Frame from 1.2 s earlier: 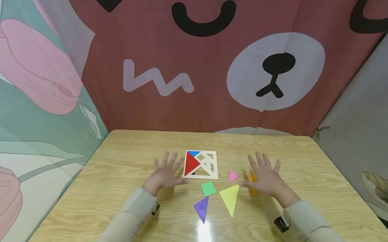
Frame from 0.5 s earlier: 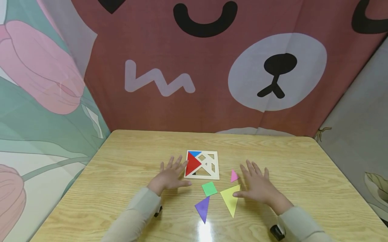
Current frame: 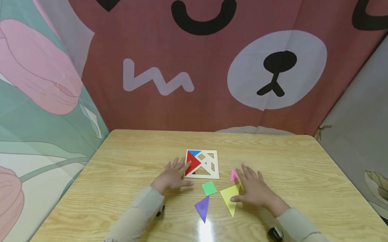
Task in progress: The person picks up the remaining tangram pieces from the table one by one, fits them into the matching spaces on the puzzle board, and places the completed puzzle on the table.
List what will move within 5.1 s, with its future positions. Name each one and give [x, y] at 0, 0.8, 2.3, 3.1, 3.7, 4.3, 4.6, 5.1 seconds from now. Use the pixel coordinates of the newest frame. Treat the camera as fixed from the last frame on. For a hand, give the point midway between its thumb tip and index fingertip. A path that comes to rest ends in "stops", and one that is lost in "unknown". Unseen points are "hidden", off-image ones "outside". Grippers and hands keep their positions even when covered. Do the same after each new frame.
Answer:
large yellow triangle tangram piece: [230, 198] [230, 198] [228, 199] [227, 197] [228, 196] [230, 194] [228, 192] [226, 189]
right hand: [235, 184] [231, 193] [233, 196] [234, 197] [234, 194] [238, 190] [236, 189] [236, 187]

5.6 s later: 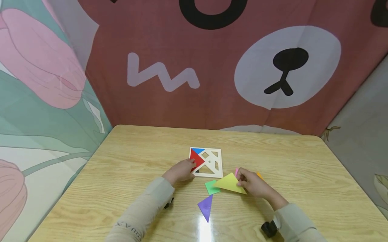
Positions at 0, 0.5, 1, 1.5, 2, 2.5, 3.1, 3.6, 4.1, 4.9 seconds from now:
large yellow triangle tangram piece: [230, 184] [229, 181] [228, 178] [226, 177] [224, 175] [222, 174] [219, 173] [217, 172] [215, 172] [213, 171]
right hand: [240, 184] [239, 181] [237, 178] [235, 177] [233, 174] [230, 173] [227, 171] [225, 171] [223, 171] [221, 170]

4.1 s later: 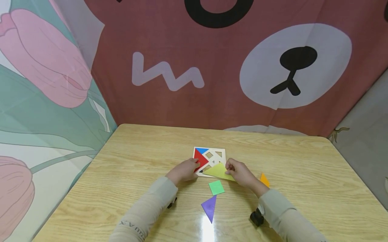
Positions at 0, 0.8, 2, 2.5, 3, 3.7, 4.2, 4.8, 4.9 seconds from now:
large yellow triangle tangram piece: [219, 172] [217, 171] [214, 171] [212, 170] [211, 170] stops
right hand: [227, 171] [225, 171] [222, 170] [221, 170] [220, 169] [217, 169] stops

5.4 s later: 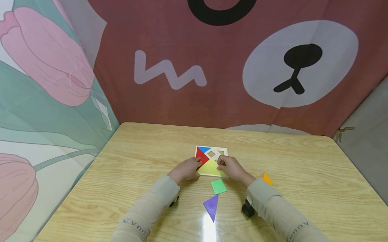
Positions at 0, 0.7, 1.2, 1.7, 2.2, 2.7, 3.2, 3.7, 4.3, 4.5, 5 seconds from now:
right hand: [219, 167] [219, 169] [219, 171] [219, 171] [220, 171] [223, 173] [226, 171] [229, 172] [237, 170] [240, 170] [246, 170]

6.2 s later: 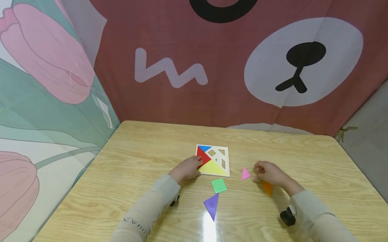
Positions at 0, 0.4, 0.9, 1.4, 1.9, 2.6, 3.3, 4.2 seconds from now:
right hand: [256, 175] [259, 176] [262, 177] [264, 178] [266, 179] stops

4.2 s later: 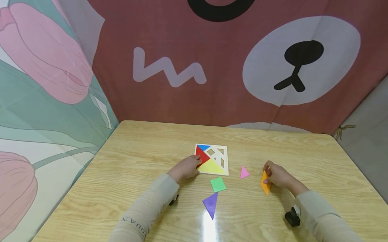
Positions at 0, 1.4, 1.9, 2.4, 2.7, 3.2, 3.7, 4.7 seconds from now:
orange parallelogram tangram piece: [266, 183] [265, 179] [262, 177] [258, 175] [254, 175] [251, 172] [247, 172] [239, 168]
right hand: [266, 177] [265, 171] [262, 168] [259, 165] [257, 165] [253, 162] [249, 161] [242, 159]

